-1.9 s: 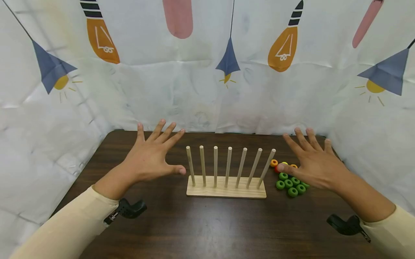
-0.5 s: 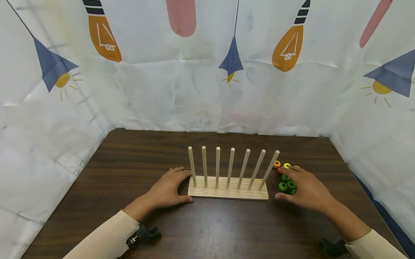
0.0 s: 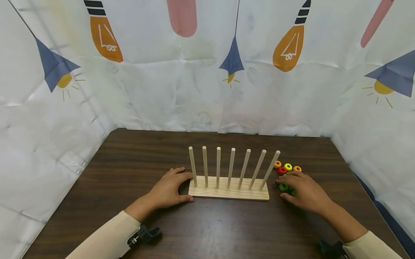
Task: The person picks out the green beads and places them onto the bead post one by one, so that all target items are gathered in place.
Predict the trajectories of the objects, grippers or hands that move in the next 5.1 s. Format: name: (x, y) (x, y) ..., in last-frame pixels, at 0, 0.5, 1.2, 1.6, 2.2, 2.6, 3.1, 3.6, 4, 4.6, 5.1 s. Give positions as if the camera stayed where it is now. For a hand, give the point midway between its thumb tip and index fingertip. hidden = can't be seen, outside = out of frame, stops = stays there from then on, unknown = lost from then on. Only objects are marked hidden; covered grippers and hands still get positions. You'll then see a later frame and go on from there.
green wooden bead: (283, 187) (283, 186) (287, 171) (288, 164) (289, 154) (288, 149) (281, 147) (270, 147) (262, 147) (251, 146) (243, 145)
right hand: (274, 191) (276, 189) (280, 175) (282, 167) (283, 159) (282, 154) (274, 152) (263, 152) (255, 153) (243, 151) (234, 149)

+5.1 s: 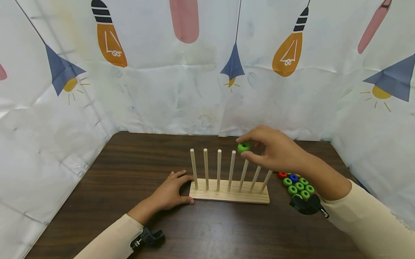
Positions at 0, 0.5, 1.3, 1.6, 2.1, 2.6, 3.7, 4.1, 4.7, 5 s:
green wooden bead: (244, 147) (236, 148) (223, 148) (218, 149) (209, 147) (199, 146) (197, 187) stops
right hand: (235, 151) (227, 152) (214, 151) (207, 151) (199, 150) (187, 150) (196, 150) (223, 149) (258, 150) (270, 156)

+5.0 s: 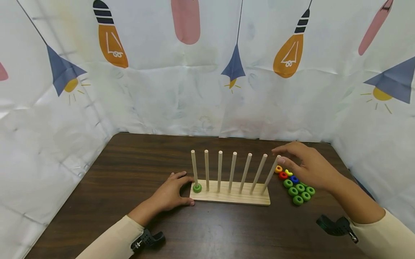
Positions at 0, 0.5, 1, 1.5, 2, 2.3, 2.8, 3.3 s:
green wooden bead: (298, 200) (298, 200) (298, 200) (298, 200) (298, 200) (298, 200) (295, 194) (294, 181)
right hand: (271, 157) (286, 174) (292, 192) (294, 202) (294, 205) (293, 205) (291, 199) (291, 185)

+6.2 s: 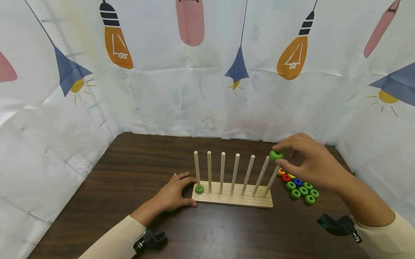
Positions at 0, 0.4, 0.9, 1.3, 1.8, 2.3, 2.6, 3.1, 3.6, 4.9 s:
green wooden bead: (276, 155) (269, 155) (262, 155) (259, 154) (252, 154) (246, 153) (243, 153) (235, 152) (230, 151) (215, 150)
right hand: (272, 160) (265, 159) (258, 159) (254, 159) (247, 157) (241, 157) (237, 156) (230, 156) (223, 155) (207, 154)

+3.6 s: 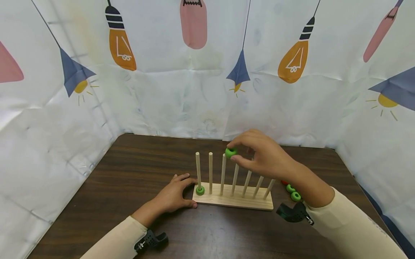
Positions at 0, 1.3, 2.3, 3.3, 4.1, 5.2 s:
green wooden bead: (231, 153) (216, 152) (203, 151) (200, 188) stops
right hand: (225, 156) (209, 154) (195, 153) (215, 152) (266, 149) (288, 193)

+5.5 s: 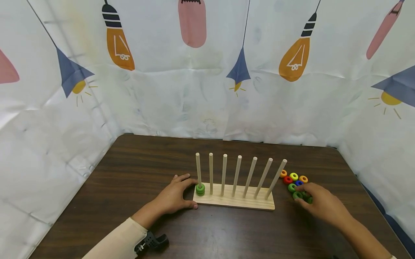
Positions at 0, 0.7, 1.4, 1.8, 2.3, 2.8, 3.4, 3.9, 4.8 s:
green wooden bead: (297, 196) (297, 197) (299, 194) (298, 185) (298, 176) (297, 168) (297, 163) (295, 158) (293, 156)
right hand: (292, 199) (292, 201) (292, 198) (292, 188) (292, 180) (292, 172) (291, 166) (289, 160) (287, 160)

